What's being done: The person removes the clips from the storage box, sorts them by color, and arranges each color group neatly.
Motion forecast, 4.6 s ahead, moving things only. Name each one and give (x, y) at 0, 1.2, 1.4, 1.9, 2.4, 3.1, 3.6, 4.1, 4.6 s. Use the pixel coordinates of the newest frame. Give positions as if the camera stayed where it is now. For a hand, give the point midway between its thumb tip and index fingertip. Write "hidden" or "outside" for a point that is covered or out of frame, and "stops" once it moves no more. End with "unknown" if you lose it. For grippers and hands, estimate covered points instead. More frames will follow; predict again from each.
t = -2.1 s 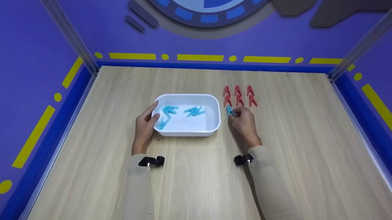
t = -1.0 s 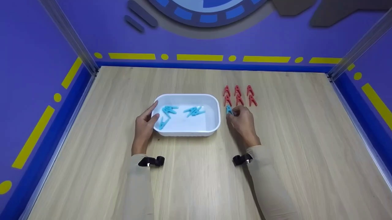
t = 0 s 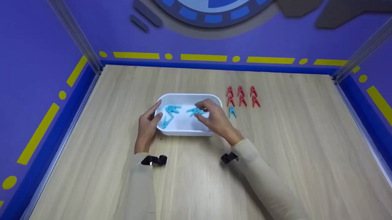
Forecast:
blue clothespin: (167, 123) (167, 123) (166, 123) (166, 123) (167, 123) (170, 120) (180, 112) (203, 106) (225, 102)
right hand: (198, 113) (174, 123) (174, 123) (171, 124) (172, 124) (176, 121) (188, 116) (210, 111) (231, 108)

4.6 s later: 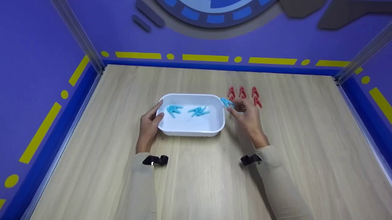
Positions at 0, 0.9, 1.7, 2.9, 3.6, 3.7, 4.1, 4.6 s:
blue clothespin: (227, 103) (246, 107) (247, 111) stops
right hand: (233, 108) (250, 112) (252, 117) (249, 118) stops

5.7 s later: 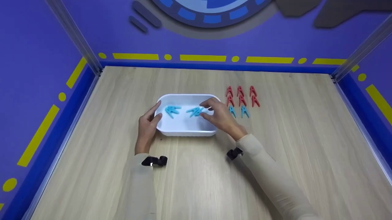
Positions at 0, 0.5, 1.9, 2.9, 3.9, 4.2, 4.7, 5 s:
blue clothespin: (194, 110) (194, 110) (190, 106) (220, 103) (249, 102) (254, 105) (261, 110) (262, 111)
right hand: (203, 112) (191, 115) (190, 109) (225, 103) (255, 102) (260, 105) (267, 111) (266, 114)

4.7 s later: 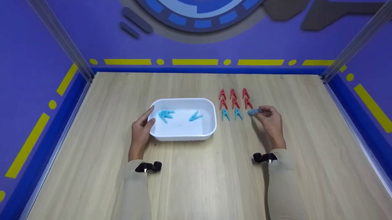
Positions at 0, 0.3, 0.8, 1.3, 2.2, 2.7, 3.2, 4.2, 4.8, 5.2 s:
right hand: (259, 112) (259, 115) (256, 119) (255, 120) (240, 106) (219, 106) (202, 113) (199, 118) (197, 118) (205, 118)

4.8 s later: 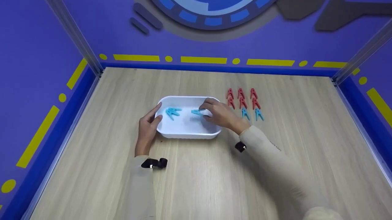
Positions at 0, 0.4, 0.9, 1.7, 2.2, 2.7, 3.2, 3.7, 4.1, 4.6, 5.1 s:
blue clothespin: (198, 113) (206, 111) (230, 111) (237, 125) stops
right hand: (204, 117) (212, 117) (234, 116) (241, 130) (240, 131) (237, 131) (237, 130) (237, 127) (226, 119) (197, 119) (186, 117)

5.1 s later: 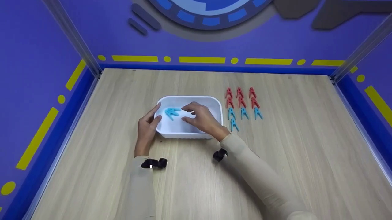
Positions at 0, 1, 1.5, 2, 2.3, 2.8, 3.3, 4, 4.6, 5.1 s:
blue clothespin: (173, 111) (174, 111) (175, 112) (176, 112) (176, 111) (177, 112) (177, 111) (185, 106) (211, 108) (235, 113)
right hand: (185, 117) (180, 115) (181, 115) (181, 117) (182, 117) (184, 117) (185, 116) (193, 111) (219, 114) (243, 118)

